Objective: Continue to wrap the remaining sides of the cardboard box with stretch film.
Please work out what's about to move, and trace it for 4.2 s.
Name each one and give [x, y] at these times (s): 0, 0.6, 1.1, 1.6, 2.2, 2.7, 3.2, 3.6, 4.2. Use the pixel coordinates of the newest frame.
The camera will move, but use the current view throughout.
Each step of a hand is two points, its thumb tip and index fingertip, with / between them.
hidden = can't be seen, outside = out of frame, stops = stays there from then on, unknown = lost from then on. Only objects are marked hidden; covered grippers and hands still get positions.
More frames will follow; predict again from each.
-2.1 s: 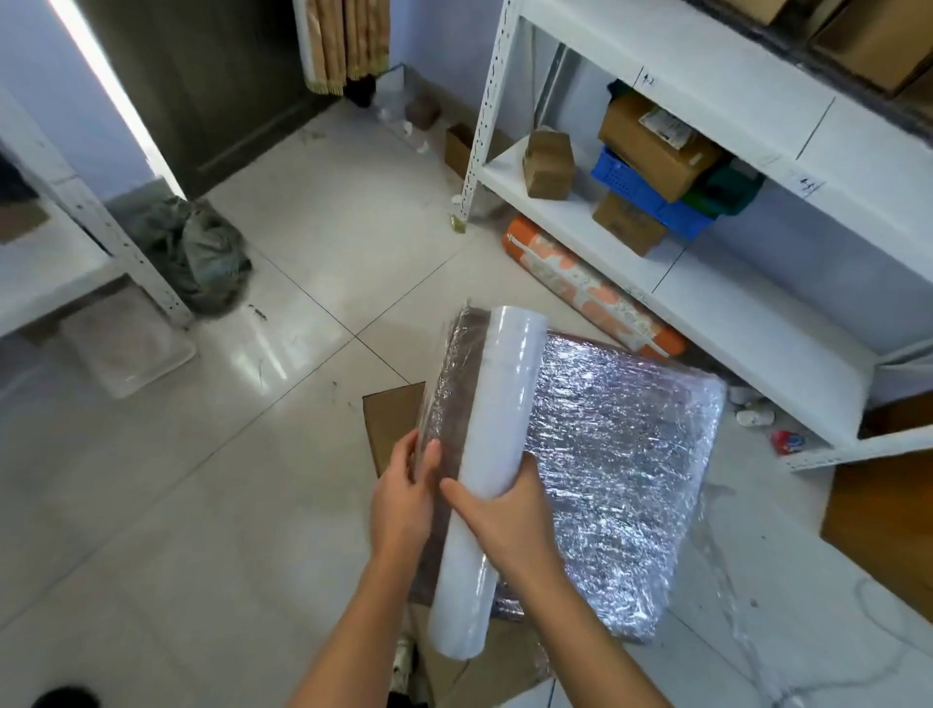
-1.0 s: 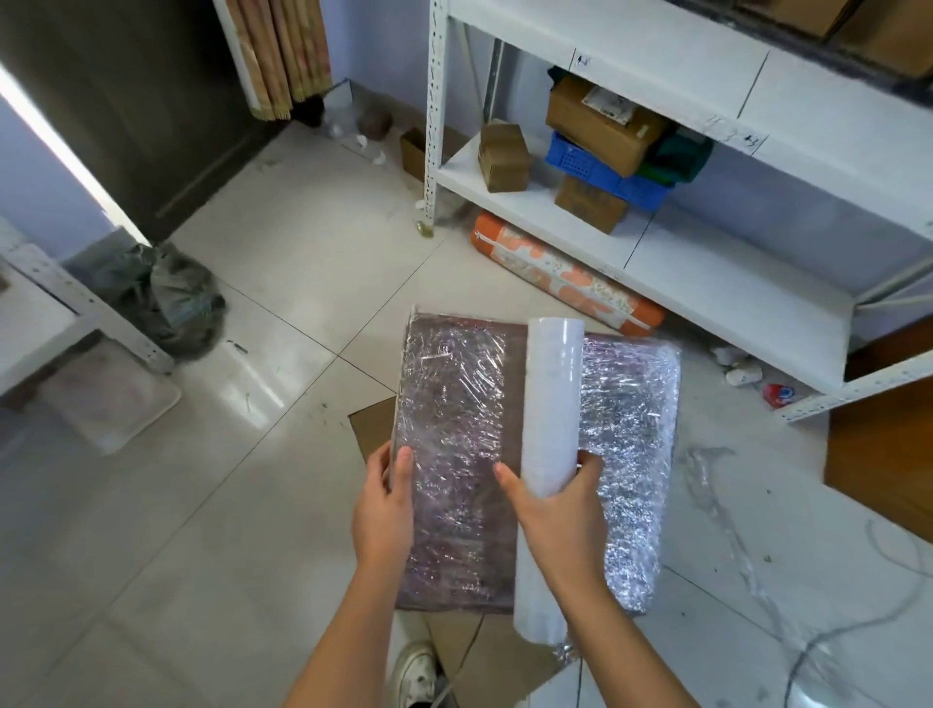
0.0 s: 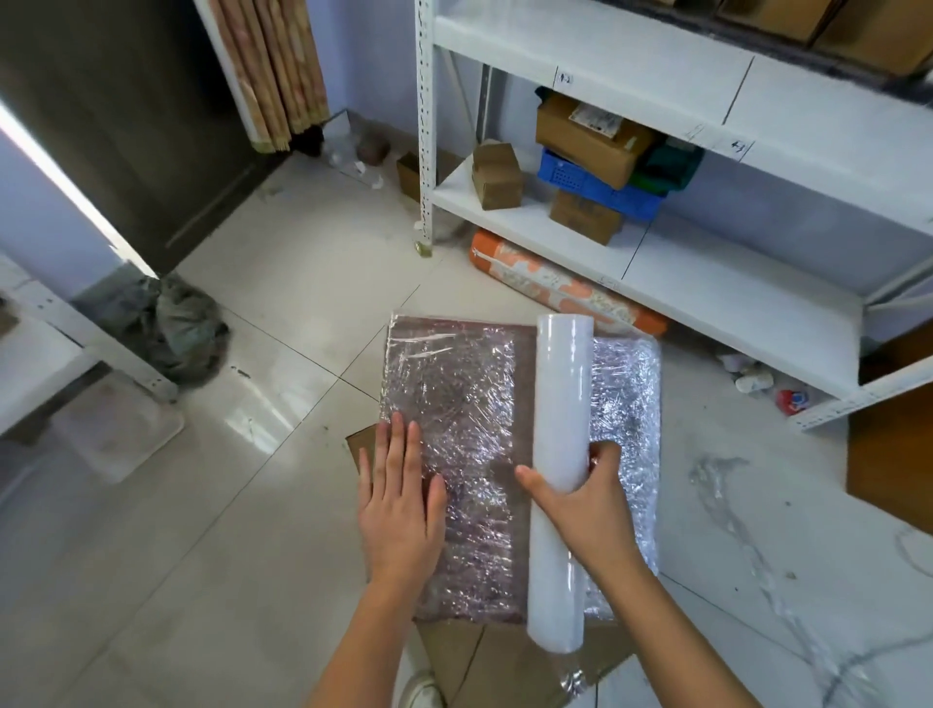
roll of clear stretch film: [560, 479] [542, 483] [556, 507] [570, 511] [601, 503] [618, 484] [600, 494] [631, 496] [634, 497]
left hand: [438, 463]/[412, 417] [477, 493]/[459, 440] [444, 532]/[421, 477] [497, 524]/[485, 462] [497, 514]/[492, 456] [520, 511]/[509, 449] [538, 522]/[525, 471] [551, 531]/[529, 467] [568, 517]/[557, 465]
right hand: [515, 469]/[576, 448] [508, 493]/[545, 456] [533, 519]/[551, 476] [528, 522]/[580, 483] [547, 499]/[602, 477] [570, 465]/[622, 458] [566, 498]/[598, 475] [590, 492]/[638, 470] [590, 491]/[648, 476]

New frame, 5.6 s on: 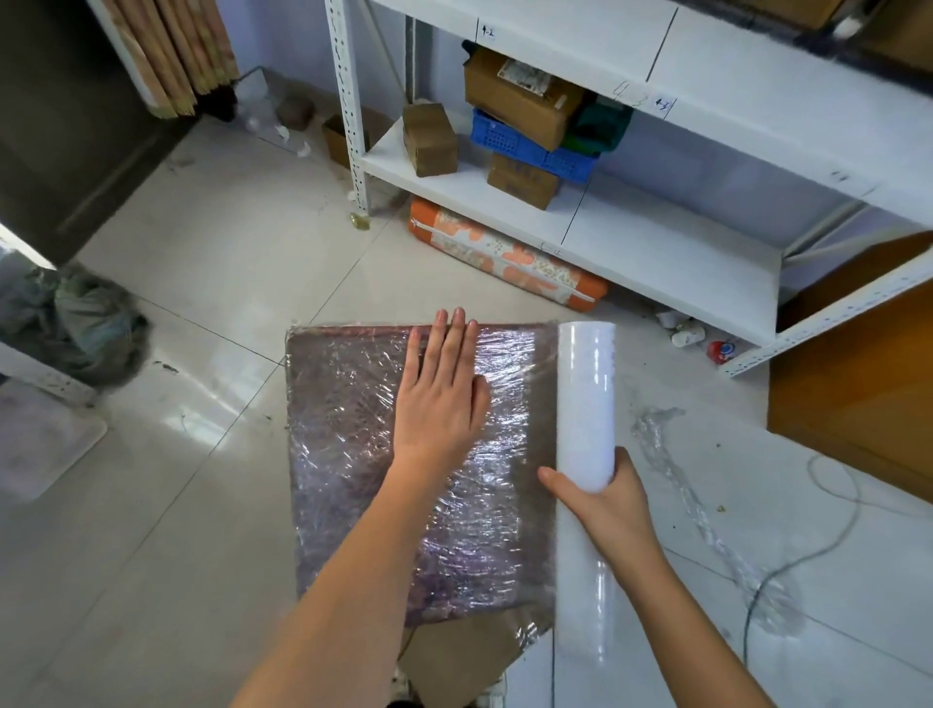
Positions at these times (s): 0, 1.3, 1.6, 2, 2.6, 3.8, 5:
roll of clear stretch film: [585, 482] [608, 454] [611, 457] [609, 461] [606, 452] [601, 463] [607, 454]
film-wrapped cardboard box: [433, 470] [435, 464] [441, 468] [455, 471] [443, 465] [430, 470] [438, 451]
left hand: [478, 370]/[462, 319] [520, 393]/[508, 338] [554, 382]/[535, 333] [490, 426]/[449, 377] [514, 471]/[478, 421] [557, 530]/[528, 484] [557, 472]/[546, 415]
right hand: [538, 472]/[577, 453] [589, 430]/[596, 422] [587, 437]/[605, 428] [585, 438]/[605, 426] [586, 436]/[591, 431] [573, 486]/[588, 450] [576, 468]/[603, 450]

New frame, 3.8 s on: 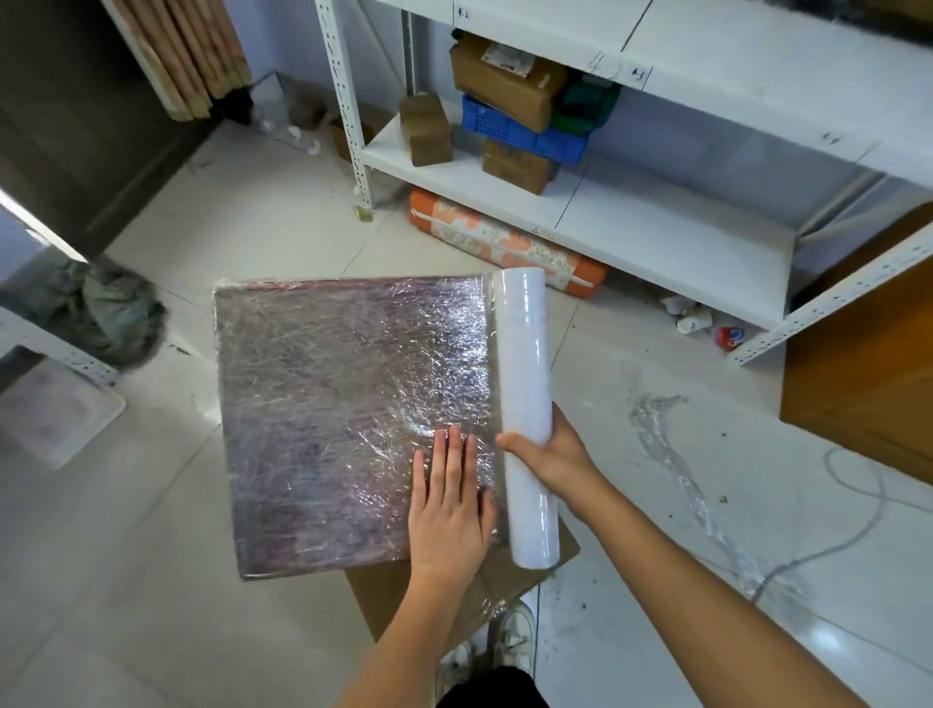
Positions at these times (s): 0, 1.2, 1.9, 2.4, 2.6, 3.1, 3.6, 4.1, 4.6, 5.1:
roll of clear stretch film: [526, 415] [532, 404] [527, 381] [525, 375] [528, 378] [529, 375] [523, 338] [478, 358] [465, 383] [422, 394]
film-wrapped cardboard box: [364, 420] [371, 398] [389, 390] [392, 376] [387, 382] [378, 385] [379, 390] [378, 409] [379, 427] [358, 436]
left hand: [480, 478]/[459, 437] [485, 423]/[474, 367] [500, 413]/[472, 372] [496, 326]/[476, 282] [490, 326]/[472, 288] [454, 384]/[412, 357] [447, 371]/[390, 358] [414, 399]/[346, 395] [432, 402]/[335, 415] [397, 410]/[299, 432]
right hand: [494, 434]/[518, 404] [497, 416]/[531, 402] [507, 380]/[512, 377] [507, 396]/[506, 376] [510, 403]/[510, 382] [515, 402]/[502, 390] [511, 373]/[498, 351] [460, 392]/[468, 346] [444, 423]/[452, 371] [399, 436]/[414, 385]

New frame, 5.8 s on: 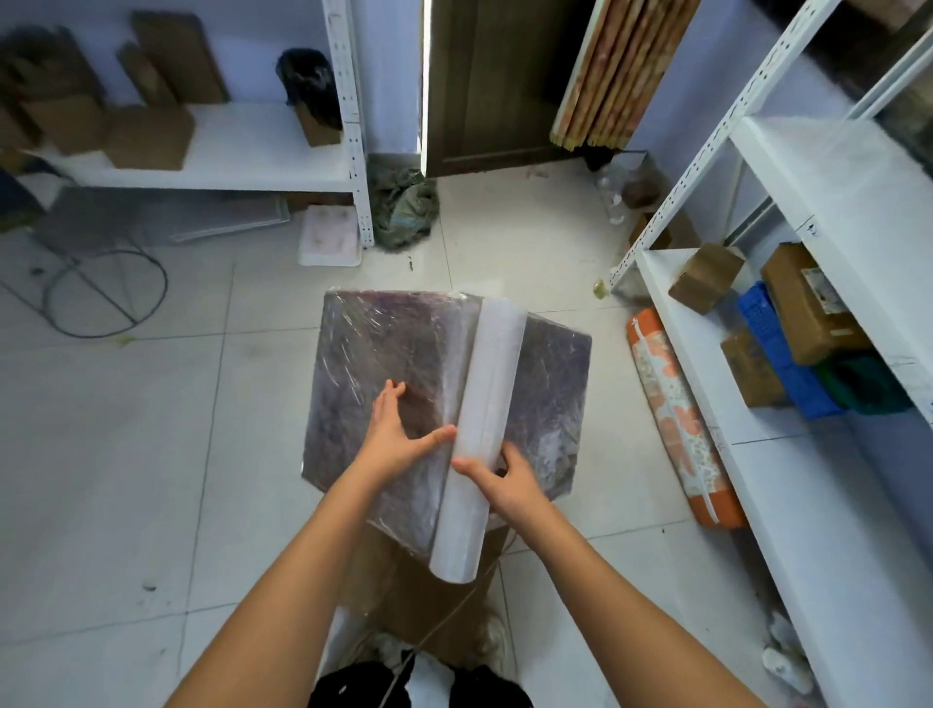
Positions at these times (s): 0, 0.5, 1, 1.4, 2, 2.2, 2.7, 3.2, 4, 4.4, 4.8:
roll of clear stretch film: [478, 438] [460, 465] [430, 498] [388, 520] [324, 556] [315, 564] [289, 566] [303, 570] [342, 546] [351, 524] [364, 510]
film-wrapped cardboard box: [448, 412] [449, 434] [426, 464] [407, 473] [375, 485] [378, 483] [370, 478] [371, 481] [379, 478] stops
left hand: [452, 429]/[400, 379] [431, 447]/[372, 405] [397, 490]/[325, 458] [345, 517]/[289, 488] [285, 556]/[253, 526] [275, 564]/[247, 533] [245, 545]/[239, 530] [244, 553]/[241, 546] [251, 565]/[237, 556] [249, 556]/[236, 552] [246, 557]/[233, 555]
right hand: [454, 458]/[478, 431] [433, 500]/[452, 466] [404, 538]/[445, 516] [353, 568]/[386, 519] [292, 605]/[318, 560] [278, 617]/[312, 560] [259, 623]/[295, 563] [298, 611]/[309, 562] [315, 578]/[340, 538] [315, 553]/[352, 501] [348, 513]/[364, 497]

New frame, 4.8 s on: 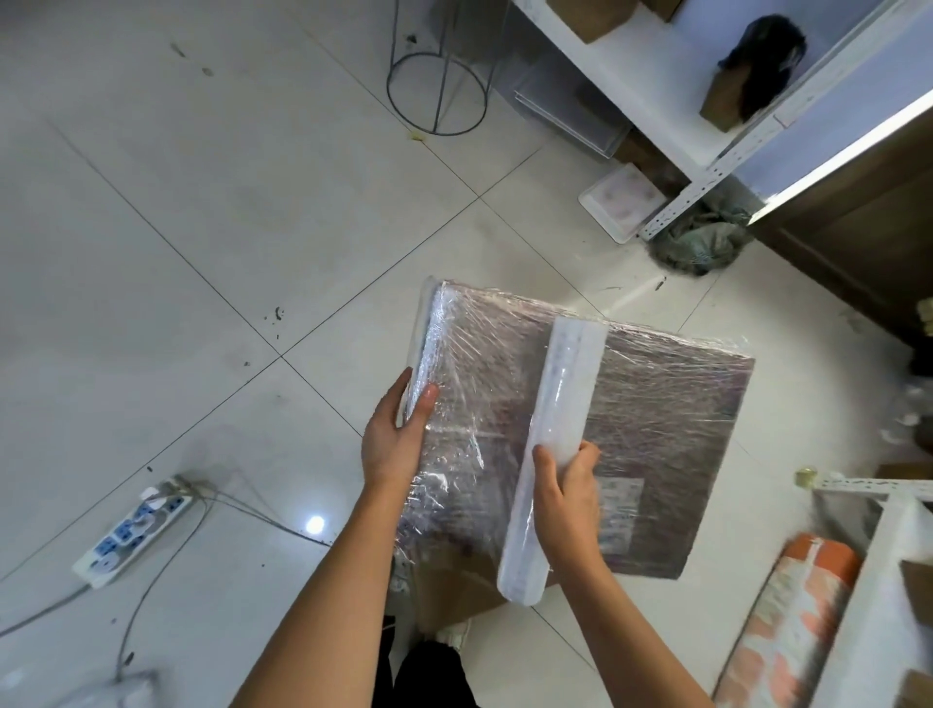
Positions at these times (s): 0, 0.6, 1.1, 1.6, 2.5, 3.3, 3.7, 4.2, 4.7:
roll of clear stretch film: [551, 457] [555, 433] [568, 447] [575, 454] [567, 455] [604, 474] [602, 476] [605, 480] [611, 496]
film-wrapped cardboard box: [569, 436] [567, 417] [563, 446] stops
left hand: [434, 386]/[407, 368] [482, 411]/[464, 355] [449, 461]/[442, 410] [454, 471]/[441, 421] [534, 425]/[536, 369] [524, 430]/[525, 375] [549, 402]/[537, 345] [595, 387]/[595, 329] [552, 428]/[543, 373]
right hand: [536, 445]/[559, 446] [539, 420]/[555, 421] [540, 453]/[578, 433] [544, 433]/[585, 441] [532, 469]/[569, 454] [561, 457]/[618, 447] [579, 467]/[610, 457] [579, 477]/[608, 465] [583, 497]/[616, 492]

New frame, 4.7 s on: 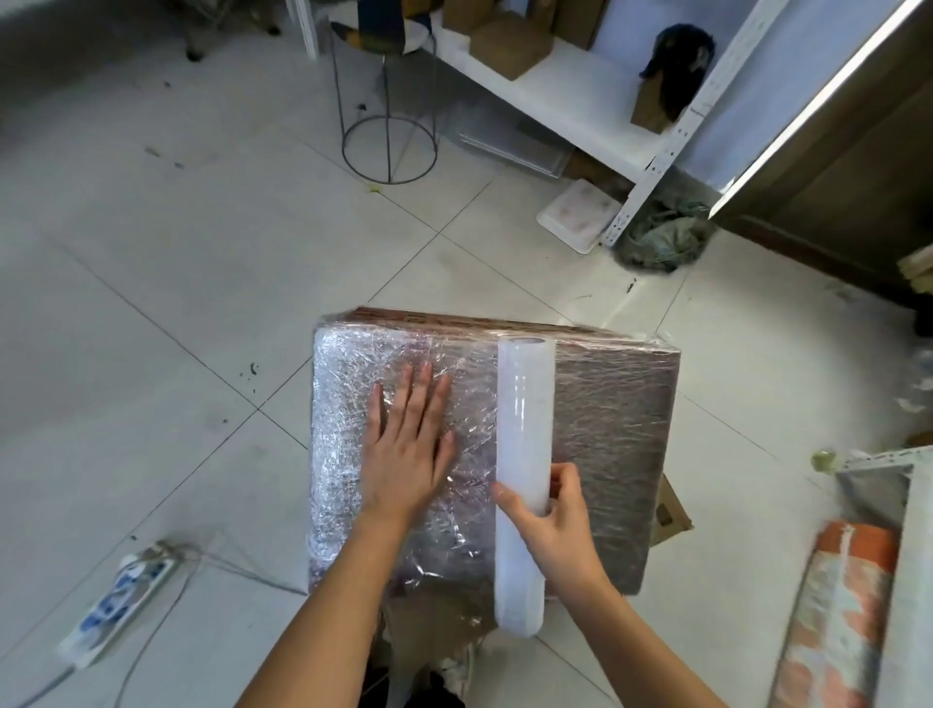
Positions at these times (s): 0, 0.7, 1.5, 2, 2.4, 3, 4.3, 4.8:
roll of clear stretch film: [523, 482] [565, 458] [565, 450] [564, 467] [567, 458] [597, 462] [597, 446] [600, 451]
left hand: [451, 419]/[437, 367] [455, 397]/[428, 346] [482, 476]/[475, 417] [485, 493]/[478, 432] [508, 477]/[503, 425] [504, 476]/[503, 424] [536, 512]/[520, 456] [406, 519]/[380, 476]
right hand: [491, 486]/[531, 478] [540, 429]/[576, 424] [548, 433]/[572, 424] [549, 454]/[570, 456] [548, 444]/[571, 436] [552, 454]/[599, 419] [579, 435]/[596, 408] [582, 446]/[596, 419]

